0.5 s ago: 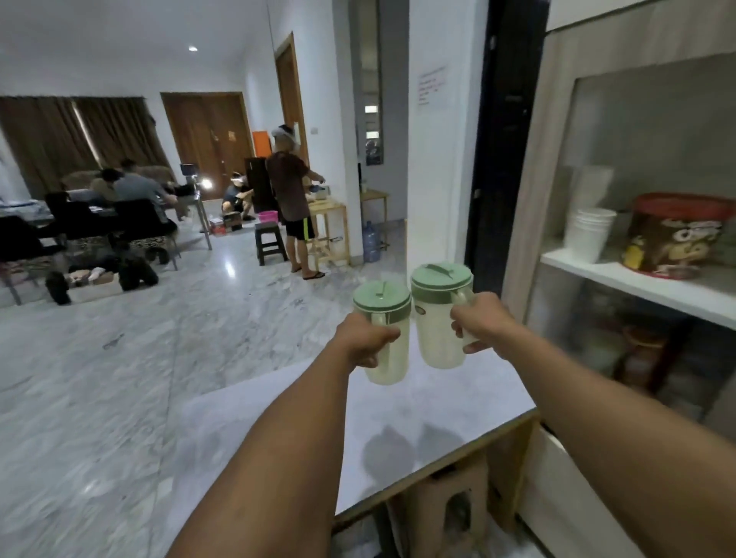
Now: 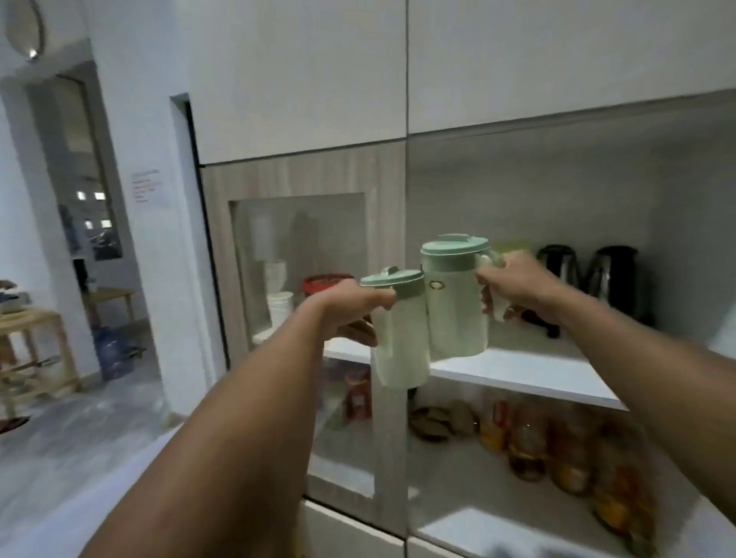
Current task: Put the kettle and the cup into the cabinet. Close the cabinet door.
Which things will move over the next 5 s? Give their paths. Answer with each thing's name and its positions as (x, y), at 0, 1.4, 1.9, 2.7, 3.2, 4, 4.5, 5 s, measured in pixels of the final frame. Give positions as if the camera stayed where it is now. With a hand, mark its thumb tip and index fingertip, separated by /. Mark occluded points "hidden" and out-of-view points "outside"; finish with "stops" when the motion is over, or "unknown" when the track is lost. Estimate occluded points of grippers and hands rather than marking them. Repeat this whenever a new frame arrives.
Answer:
translucent pitcher with green lid: (399, 328) (487, 297) (486, 294) (486, 294) (486, 294) hidden hidden hidden
translucent pitcher with green lid: (455, 296) (524, 296) (529, 302) (529, 302) (529, 302) hidden hidden hidden
wood-framed glass cabinet door: hidden hidden outside outside hidden (705, 495) (567, 352) (538, 305)
left hand: (394, 306)/(387, 310) (503, 288)/(494, 297) (516, 289)/(502, 295) unknown
right hand: (481, 277)/(478, 285) (524, 295)/(525, 302) (542, 287)/(563, 286) unknown

